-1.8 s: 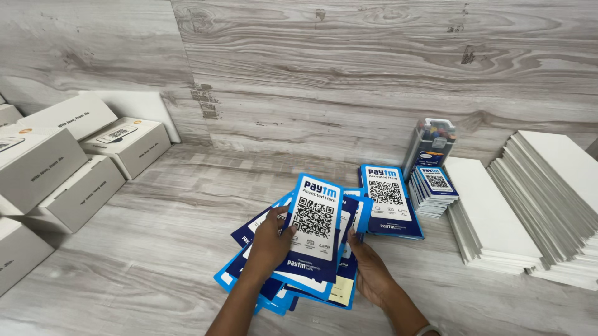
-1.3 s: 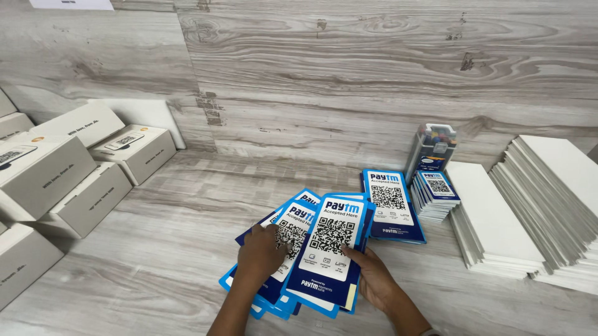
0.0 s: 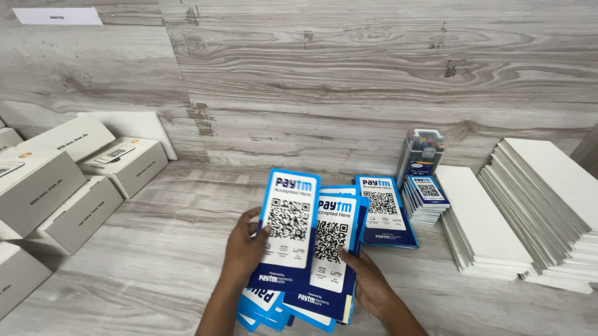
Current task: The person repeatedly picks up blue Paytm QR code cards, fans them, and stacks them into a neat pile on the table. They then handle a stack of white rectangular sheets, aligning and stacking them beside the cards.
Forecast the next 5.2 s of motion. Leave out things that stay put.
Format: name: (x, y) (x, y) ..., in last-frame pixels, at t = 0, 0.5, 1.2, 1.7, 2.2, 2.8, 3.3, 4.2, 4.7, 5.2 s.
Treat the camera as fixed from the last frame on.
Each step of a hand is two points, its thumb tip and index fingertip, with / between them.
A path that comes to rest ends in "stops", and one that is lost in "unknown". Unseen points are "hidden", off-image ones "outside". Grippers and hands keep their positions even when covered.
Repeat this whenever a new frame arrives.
bundle of blue Paytm QR cards: (329, 257) (346, 227) (344, 239) (341, 247) (336, 253) (331, 261) (341, 251) (349, 252) (355, 253) (345, 253)
blue Paytm QR card: (288, 229) (340, 236) hidden hidden hidden hidden hidden hidden hidden hidden
left hand: (270, 226)/(263, 208) (318, 237)/(322, 227) (321, 239)/(321, 231) (323, 238)/(304, 211) (307, 244)/(324, 210) (282, 250)/(280, 235) (278, 239)/(281, 227) (304, 240)/(300, 225) (302, 240)/(298, 237) (295, 233)/(298, 228)
right hand: (339, 250)/(333, 248) (359, 237)/(349, 237) (338, 246)/(338, 238) (339, 251)/(343, 241) (330, 260)/(331, 248) (371, 268)/(371, 245) (384, 258)/(380, 247) (394, 256)/(390, 239) (409, 262)/(406, 253) (404, 261)/(397, 263)

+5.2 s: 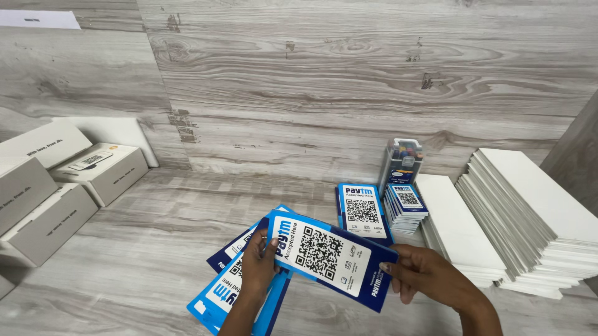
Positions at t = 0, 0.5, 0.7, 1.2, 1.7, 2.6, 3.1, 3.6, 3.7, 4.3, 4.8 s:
bundle of blue Paytm QR cards: (327, 258) (324, 246) (329, 254) (361, 209) (365, 212) stops
blue Paytm QR card: (235, 277) (235, 277) (235, 277) (235, 277) (235, 277) (250, 250) (254, 253) (253, 241) (255, 238) (283, 232) (292, 256)
left hand: (276, 238)/(280, 233) (274, 242)/(272, 238) (279, 242)/(280, 232) (305, 252)/(303, 232) (324, 266)/(332, 252) (275, 283)/(251, 248) (275, 283)/(244, 243) (267, 267)/(244, 237) (269, 258)/(252, 230) (288, 234)/(271, 209) (303, 247)/(295, 227)
right hand: (385, 264)/(378, 266) (379, 269)/(370, 254) (373, 267)/(386, 285) (395, 239)/(393, 246) (379, 237)/(374, 240) (375, 242)/(381, 233) (342, 241)/(325, 239) (324, 246)/(311, 246) (325, 245)/(311, 247) (331, 240)/(317, 242) (321, 256)/(319, 249)

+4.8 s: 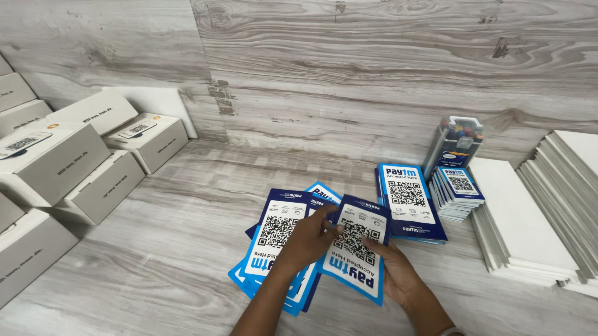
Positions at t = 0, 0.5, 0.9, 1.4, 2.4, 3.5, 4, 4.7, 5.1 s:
blue Paytm QR card: (276, 234) (285, 233) (281, 230) (316, 211) (358, 248) (356, 248) hidden hidden hidden
blue Paytm QR card: hidden hidden hidden (267, 239) (285, 233) (299, 208) (346, 238) (348, 250) (348, 252)
blue Paytm QR card: hidden hidden hidden hidden hidden hidden (272, 236) (280, 230) (277, 223)
left hand: (343, 229)/(334, 207) (306, 255)/(276, 215) (298, 250)/(273, 214) (323, 234)/(303, 203) (298, 258)/(269, 223) (282, 205)/(276, 195) (333, 229)/(321, 206) (297, 251)/(260, 221) (291, 242)/(260, 225)

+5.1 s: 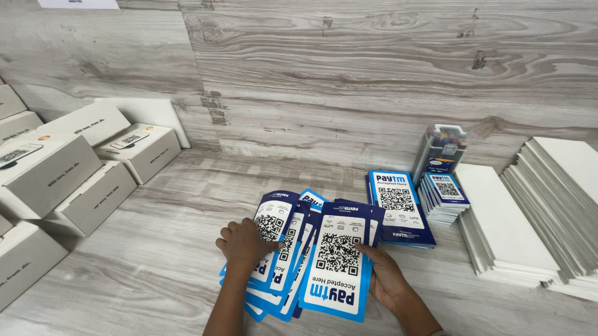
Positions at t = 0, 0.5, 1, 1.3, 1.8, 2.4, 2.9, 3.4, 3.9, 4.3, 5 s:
blue Paytm QR card: (338, 259) (339, 258) (351, 262) hidden hidden hidden hidden hidden hidden hidden hidden
blue Paytm QR card: (269, 231) (274, 225) (326, 239) (345, 253) (345, 255) (346, 255) (345, 255) (345, 255) hidden hidden hidden
blue Paytm QR card: hidden hidden (269, 243) (269, 243) (273, 240) (269, 237) (268, 234) (291, 217) (346, 249) stops
blue Paytm QR card: hidden hidden hidden hidden hidden hidden hidden hidden (264, 244) (271, 241) (273, 225)
left hand: (283, 250)/(252, 234) (275, 233)/(256, 217) (334, 236)/(313, 220) (346, 254)/(325, 235) (298, 264)/(261, 239) (290, 259)/(254, 231) (283, 254)/(249, 231) (277, 213)/(270, 202) (324, 239)/(310, 216) (288, 267)/(249, 235) (281, 249)/(252, 234)

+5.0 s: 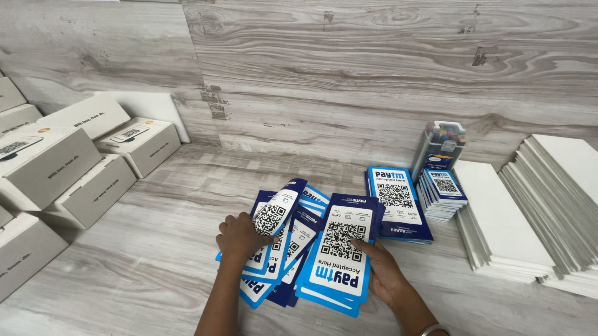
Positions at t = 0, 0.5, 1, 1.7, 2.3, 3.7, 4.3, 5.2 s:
blue Paytm QR card: (343, 245) (355, 249) hidden hidden hidden hidden hidden hidden
blue Paytm QR card: (271, 219) (325, 227) (339, 248) (338, 249) (350, 255) hidden hidden hidden
blue Paytm QR card: hidden (264, 233) (271, 233) (264, 220) (320, 222) (339, 252) (340, 251) (354, 251)
blue Paytm QR card: hidden hidden hidden (283, 248) (283, 248) (273, 242) (273, 243) (322, 238)
left hand: (279, 244)/(251, 228) (334, 243)/(306, 220) (291, 253)/(253, 223) (273, 240)/(242, 219) (307, 220)/(299, 203) (293, 259)/(259, 226) (292, 255)/(256, 226) (306, 222)/(298, 202)
right hand: (353, 240)/(348, 237) (357, 232)/(346, 233) (354, 238)/(349, 236) (353, 238)/(347, 236) (361, 230)/(349, 235) (354, 239)/(349, 235) (353, 239)/(349, 233) (359, 232)/(346, 235)

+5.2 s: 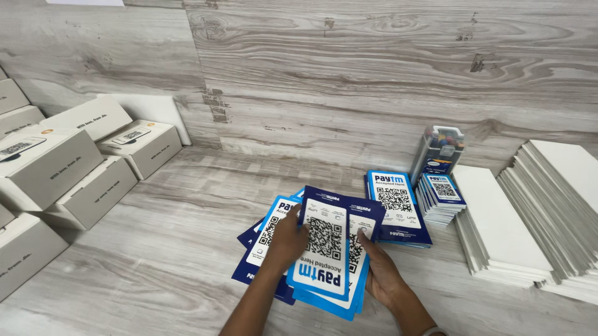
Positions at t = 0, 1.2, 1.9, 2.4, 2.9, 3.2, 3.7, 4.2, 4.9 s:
blue Paytm QR card: (323, 241) (339, 256) (347, 261) hidden hidden hidden hidden hidden hidden
blue Paytm QR card: (266, 238) (275, 228) (316, 216) (343, 250) (343, 252) (342, 252) (343, 251) (342, 251) (353, 251)
Paytm BHIM UPI QR card: hidden hidden hidden (279, 239) (285, 242) (283, 239) (279, 225) (267, 215) (309, 221)
left hand: (307, 225)/(300, 204) (289, 249)/(260, 226) (322, 224)/(293, 197) (335, 241)/(316, 221) (294, 254)/(262, 224) (284, 246)/(259, 220) (268, 217)/(256, 206) (252, 205)/(249, 203) (294, 215)/(289, 192)

